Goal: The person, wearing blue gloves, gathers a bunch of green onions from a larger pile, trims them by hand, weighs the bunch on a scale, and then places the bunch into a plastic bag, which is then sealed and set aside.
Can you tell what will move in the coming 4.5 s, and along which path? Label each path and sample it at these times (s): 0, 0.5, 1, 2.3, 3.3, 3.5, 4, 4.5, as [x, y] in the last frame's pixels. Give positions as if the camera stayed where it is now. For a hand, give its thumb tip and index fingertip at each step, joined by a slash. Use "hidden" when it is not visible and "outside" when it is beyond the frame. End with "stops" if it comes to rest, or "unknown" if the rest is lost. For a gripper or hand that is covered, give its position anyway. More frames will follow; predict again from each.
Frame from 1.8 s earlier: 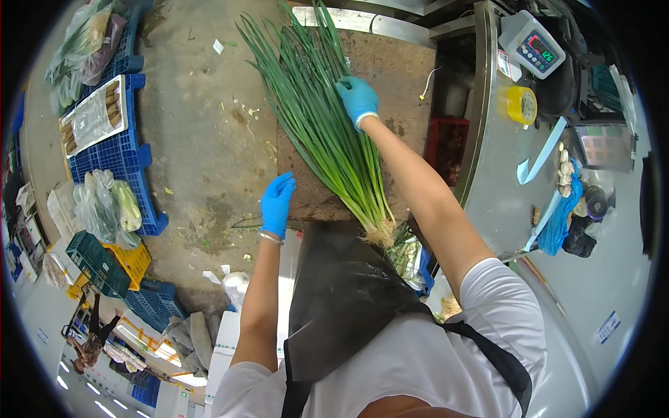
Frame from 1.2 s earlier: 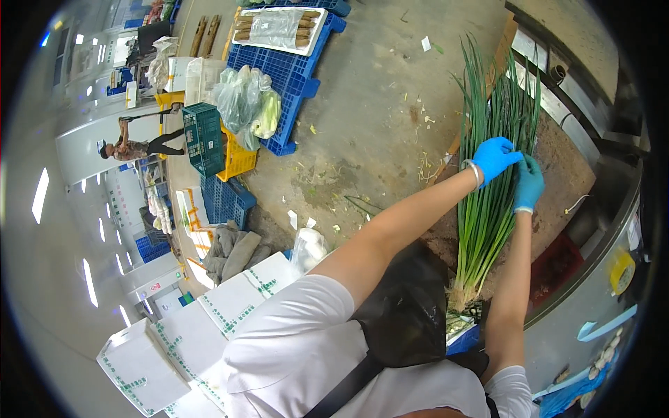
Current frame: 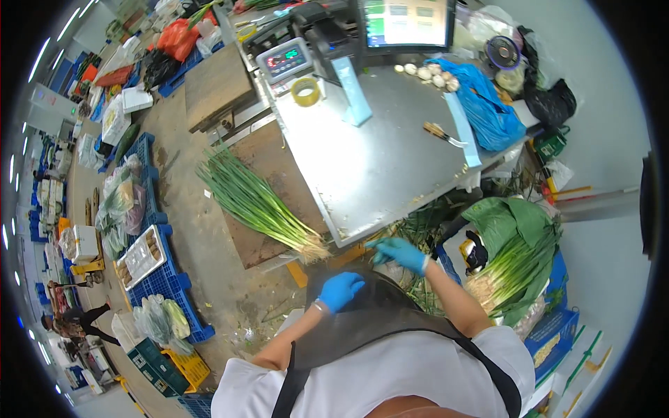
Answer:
single green onion: hidden hidden hidden [493, 256] [434, 237] [403, 213] [314, 196] [259, 236]
left hand: [362, 284]/[360, 280] [375, 258]/[377, 251] [365, 259]/[365, 253] [467, 275]/[463, 272] [358, 274]/[354, 271] [360, 269]/[360, 259] [283, 260]/[285, 258] [271, 245]/[270, 235]
right hand: [378, 246]/[368, 247] [429, 263]/[431, 266] [461, 290]/[460, 290] [489, 263]/[478, 258] [454, 227]/[441, 221] [401, 218]/[387, 216] [505, 168]/[509, 175] [397, 36]/[405, 41]

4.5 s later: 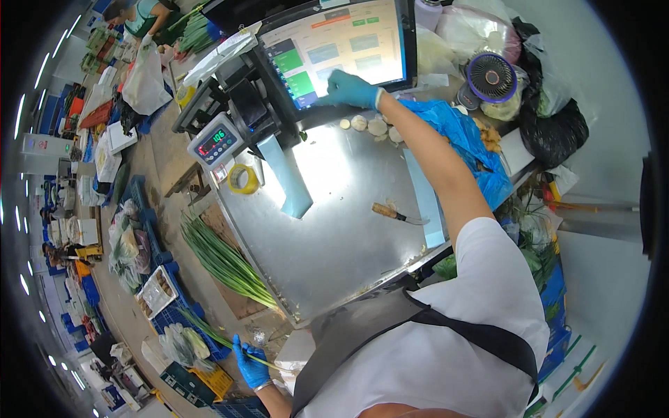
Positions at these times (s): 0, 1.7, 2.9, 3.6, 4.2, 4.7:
clear plastic bag: hidden hidden [387, 279] [380, 334] [261, 368] [245, 374]
left hand: [234, 349]/[233, 337] [263, 300]/[262, 300] [276, 313]/[282, 308] [361, 346]/[359, 347] [259, 373]/[238, 360] [243, 387]/[248, 387]
right hand: [316, 101]/[333, 98] [374, 346]/[374, 339] [412, 285]/[409, 284] [377, 346]/[378, 341] [277, 354]/[273, 354] [242, 327]/[246, 309]

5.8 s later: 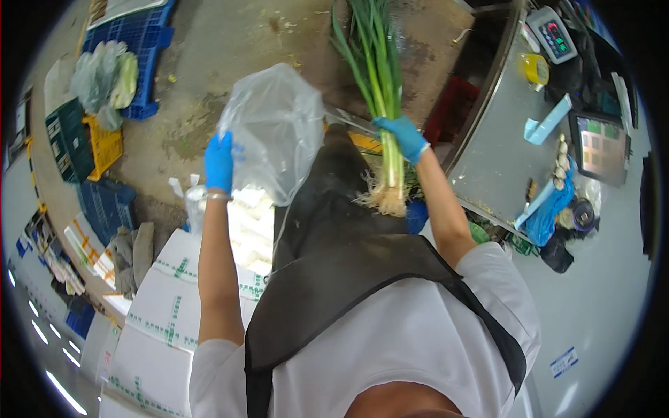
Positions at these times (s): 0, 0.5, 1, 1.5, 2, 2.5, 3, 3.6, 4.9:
bunch of green onions: [384, 89] [99, 147] [252, 138] [305, 100] [362, 101] [375, 96] [368, 94] [389, 109] [371, 122]
clear plastic bag: [272, 131] [261, 142] [276, 117] [305, 97] [355, 96] [366, 90] [365, 94] [372, 98] [349, 117]
left hand: [227, 137]/[231, 138] [184, 136]/[187, 121] [183, 165]/[186, 154] [194, 143]/[198, 134] [242, 80]/[253, 81] [319, 80]/[321, 87] [306, 28]/[311, 27] [348, 69]/[351, 67] [356, 152]/[363, 122]
right hand: [376, 120]/[371, 119] [211, 164]/[180, 107] [322, 105]/[312, 94] [347, 108]/[334, 97] [409, 132]/[419, 112] [479, 108]/[468, 104] [465, 134]/[443, 131] [466, 138]/[447, 113] [374, 151]/[362, 134]

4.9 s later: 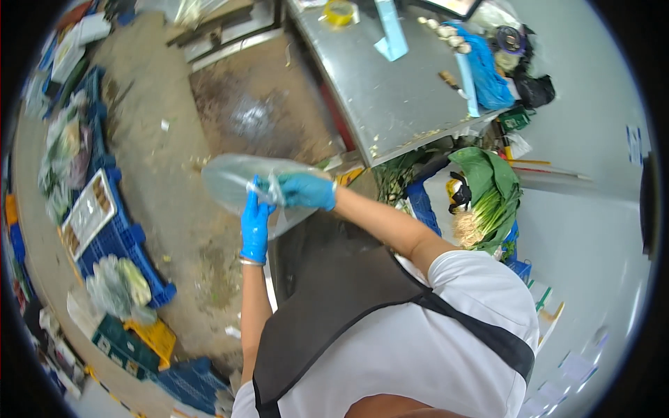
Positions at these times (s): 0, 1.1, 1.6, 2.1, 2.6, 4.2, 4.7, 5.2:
bunch of green onions: [256, 178] [421, 53] [394, 40] stops
clear plastic bag: [256, 186] [390, 76] [381, 76] stops
white barcode label: hidden [379, 3] [379, 3] [385, 27] [391, 57] hidden hidden hidden
left hand: [272, 202]/[262, 180] [437, 0]/[431, 2] [374, 15]/[369, 16] [372, 12]/[369, 10] [382, 90]/[380, 66] [95, 211]/[94, 211] [305, 178]/[315, 167] [382, 212]/[384, 207]
right hand: [280, 190]/[266, 188] [405, 108]/[391, 98] [399, 15]/[393, 11] outside [407, 69]/[397, 60] [298, 185]/[298, 177] [379, 248]/[381, 244] [471, 230]/[469, 232]

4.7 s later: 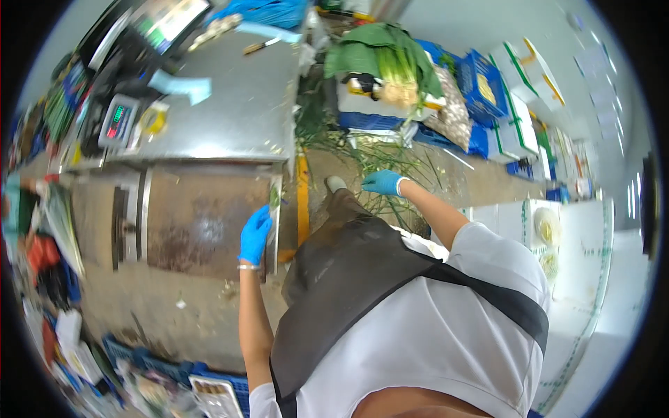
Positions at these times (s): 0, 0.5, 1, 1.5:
single green onion: hidden hidden [398, 72] [381, 76]
left hand: [270, 221]/[266, 207] [338, 169]/[336, 164] [396, 88]/[398, 95] [388, 92]/[390, 98]
right hand: [366, 189]/[366, 185] [408, 93]/[409, 95] [398, 93]/[399, 97] [398, 103]/[401, 110]

